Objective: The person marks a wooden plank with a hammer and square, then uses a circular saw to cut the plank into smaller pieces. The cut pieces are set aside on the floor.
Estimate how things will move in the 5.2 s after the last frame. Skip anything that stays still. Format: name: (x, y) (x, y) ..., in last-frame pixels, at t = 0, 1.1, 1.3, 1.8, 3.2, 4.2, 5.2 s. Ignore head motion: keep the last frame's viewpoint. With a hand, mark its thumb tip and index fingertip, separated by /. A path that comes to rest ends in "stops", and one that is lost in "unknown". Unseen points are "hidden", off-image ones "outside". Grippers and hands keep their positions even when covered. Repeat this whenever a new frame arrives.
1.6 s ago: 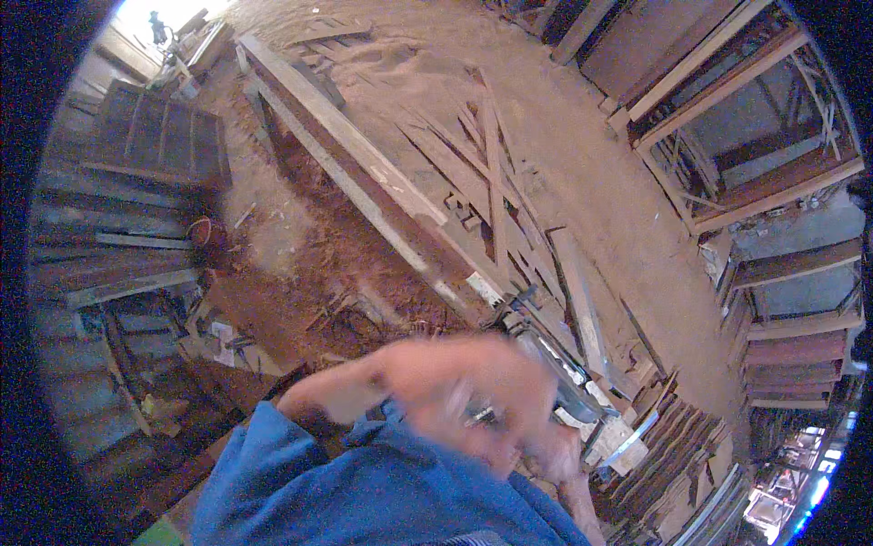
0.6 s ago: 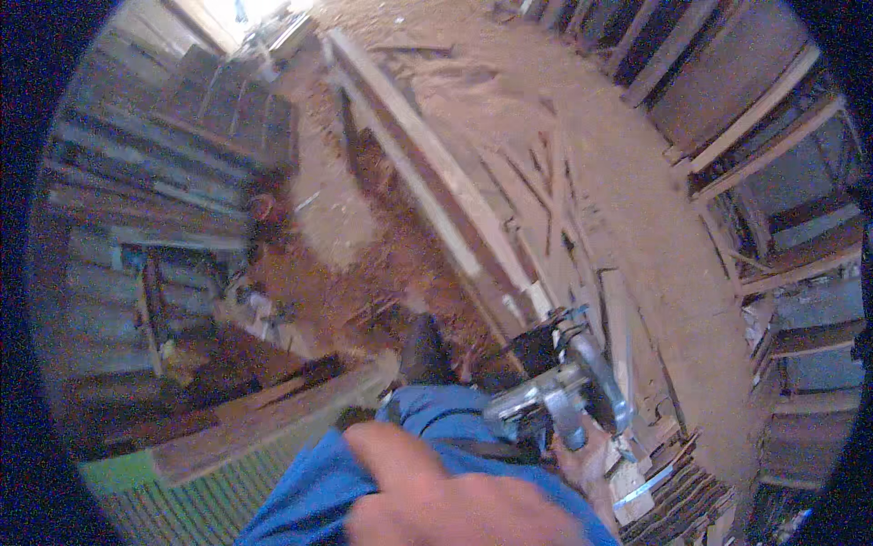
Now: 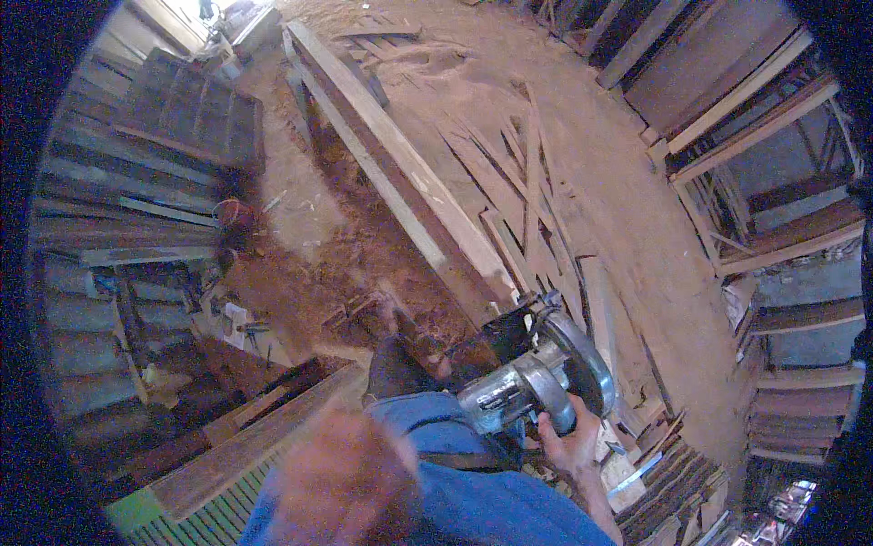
left hand: (423, 458)/(427, 422) (474, 342)/(469, 330) (470, 335)/(462, 333) (470, 337)/(463, 335) (471, 320)/(466, 327) (474, 330)/(480, 313) (487, 313)/(471, 314)

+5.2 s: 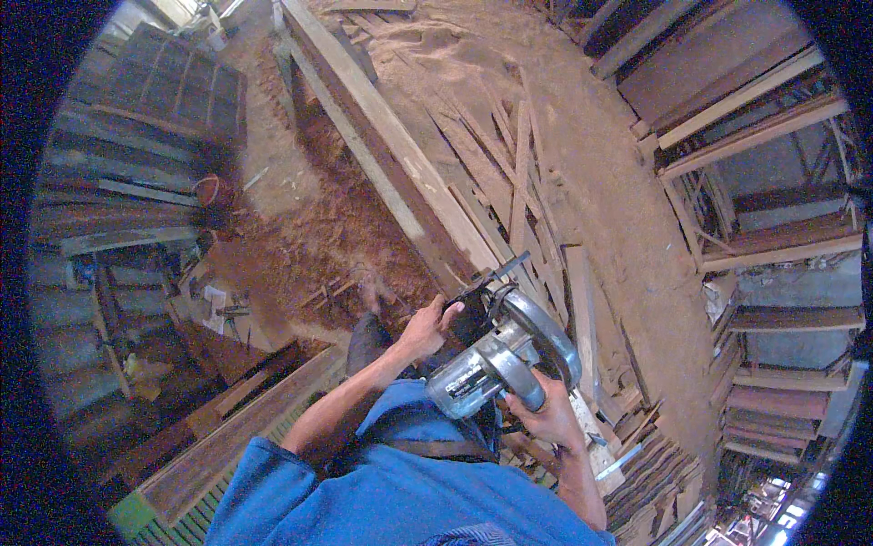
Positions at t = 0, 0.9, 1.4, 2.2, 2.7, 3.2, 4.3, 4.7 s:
circular saw with guide fence: (505, 355) (504, 353) (503, 353) (516, 375) (529, 406) (527, 395) (517, 379) (517, 379)
left hand: (460, 309)/(445, 309) (452, 309)/(442, 309) (449, 304)/(444, 297) (468, 329)/(458, 329) (467, 375)/(483, 363) (463, 363)/(482, 350) (472, 342)/(458, 337) (471, 338)/(458, 334)
right hand: (507, 399)/(512, 383) (505, 396)/(510, 376) (506, 394)/(510, 379) (520, 415)/(532, 395) (532, 445)/(546, 427) (530, 437)/(542, 415) (525, 421)/(533, 404) (522, 420)/(531, 405)

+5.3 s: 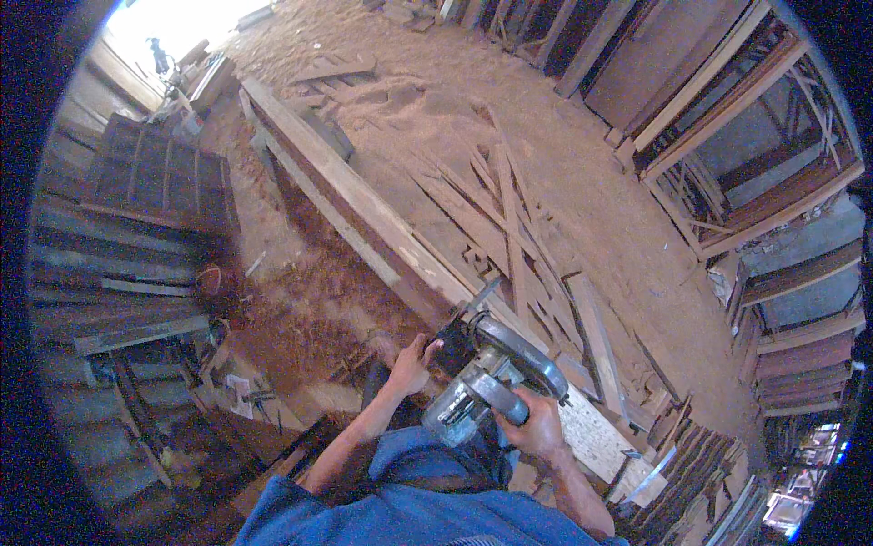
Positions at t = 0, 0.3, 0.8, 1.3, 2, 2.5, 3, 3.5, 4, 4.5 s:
circular saw with guide fence: (491, 377) (489, 376) (489, 376) (486, 372) (479, 367) (470, 363) (456, 353) (460, 353) (443, 337) (425, 319)
left hand: (439, 344)/(428, 342) (438, 343)/(428, 343) (433, 342)/(428, 342) (430, 340)/(426, 341) (420, 333)/(423, 332) (413, 328)/(408, 320) (403, 321)/(404, 318) unknown
right hand: (496, 414)/(505, 395) (496, 414)/(505, 395) (494, 415)/(503, 396) (491, 413)/(499, 395) (486, 411)/(493, 389) (475, 405)/(482, 383) (466, 396)/(473, 379) (447, 383)/(456, 364) (428, 362)/(438, 345) (423, 354)/(429, 338)

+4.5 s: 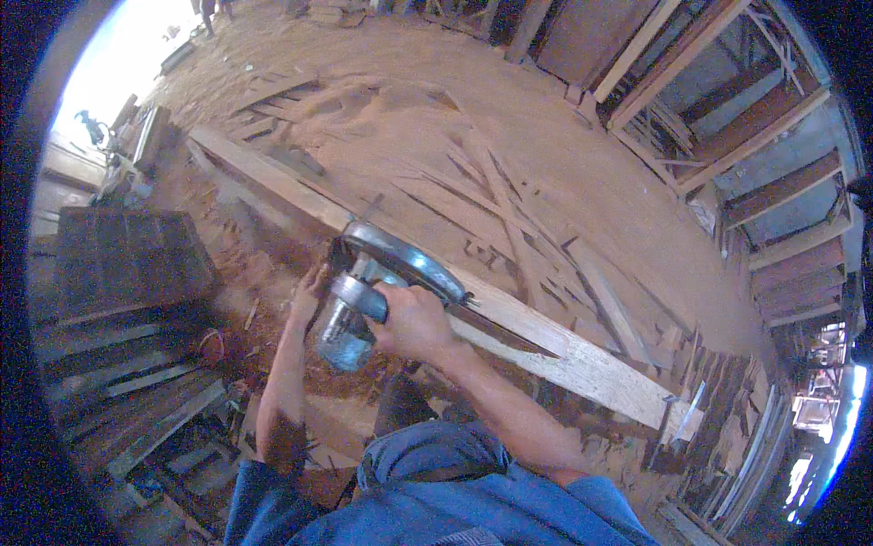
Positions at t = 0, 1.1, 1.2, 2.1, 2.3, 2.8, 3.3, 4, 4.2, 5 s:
circular saw with guide fence: (378, 287) (392, 293) (394, 293) (395, 294) (395, 294) (389, 294) (387, 291) (383, 290) stops
left hand: (324, 266)/(331, 265) (340, 274)/(341, 281) (338, 273)/(341, 282) (339, 275)/(341, 281) (338, 275)/(340, 283) (335, 273)/(339, 278) (333, 272)/(335, 282) (329, 270)/(332, 280) stops
right hand: (372, 319)/(376, 300) (390, 325)/(400, 308) (390, 326)/(401, 308) (386, 330)/(394, 302) (383, 331)/(391, 300) (386, 325)/(393, 303) (382, 327)/(391, 301) (377, 329)/(387, 298) (376, 328)/(386, 296) (373, 319)/(384, 297)

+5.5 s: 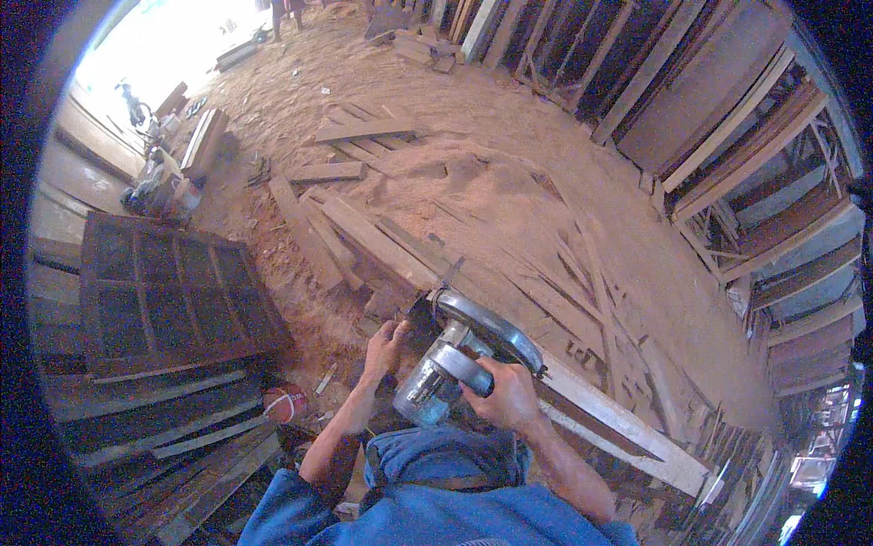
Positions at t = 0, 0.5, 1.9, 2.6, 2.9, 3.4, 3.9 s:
circular saw with guide fence: (461, 352) (464, 353) (457, 351) (455, 359) (456, 357) (445, 356) (436, 350)
left hand: (406, 323)/(403, 328) (405, 323)/(401, 326) (400, 319)/(398, 326) (399, 327)/(396, 334) (398, 324)/(395, 330) (387, 320)/(389, 329) (374, 307)/(384, 319)
right hand: (461, 389)/(471, 363) (464, 387)/(475, 370) (458, 391)/(466, 364) (455, 401)/(470, 376) (455, 400)/(469, 374) (452, 400)/(459, 372) (439, 396)/(449, 361)

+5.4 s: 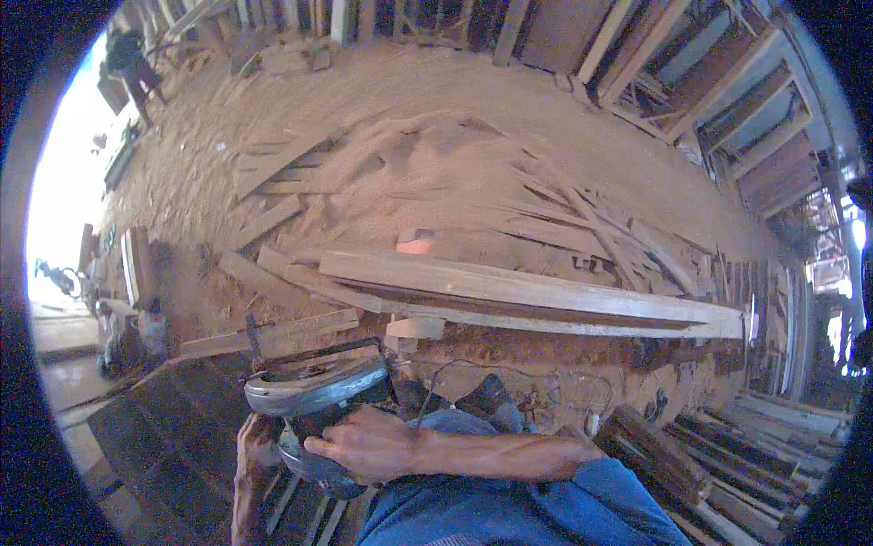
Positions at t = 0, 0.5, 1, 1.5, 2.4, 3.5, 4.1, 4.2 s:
circular saw with guide fence: (325, 409) (578, 415) (708, 417) (742, 392) (730, 303) stops
long pale wooden plank: (511, 287) (511, 287) (511, 287) (511, 287) (576, 298) (678, 297) stops
left hand: (271, 418)/(273, 406) (421, 408)/(413, 389) (592, 380)/(589, 370) (660, 347)/(652, 339) (687, 341)/(672, 333) (842, 344)/(845, 342) (838, 359)/(842, 353) (832, 356)/(835, 351)
right hand: (351, 463)/(316, 441) (578, 474)/(583, 434) (706, 440)/(713, 436) (745, 404)/(752, 400) (738, 316)/(735, 304) (732, 309)/(728, 296) stops

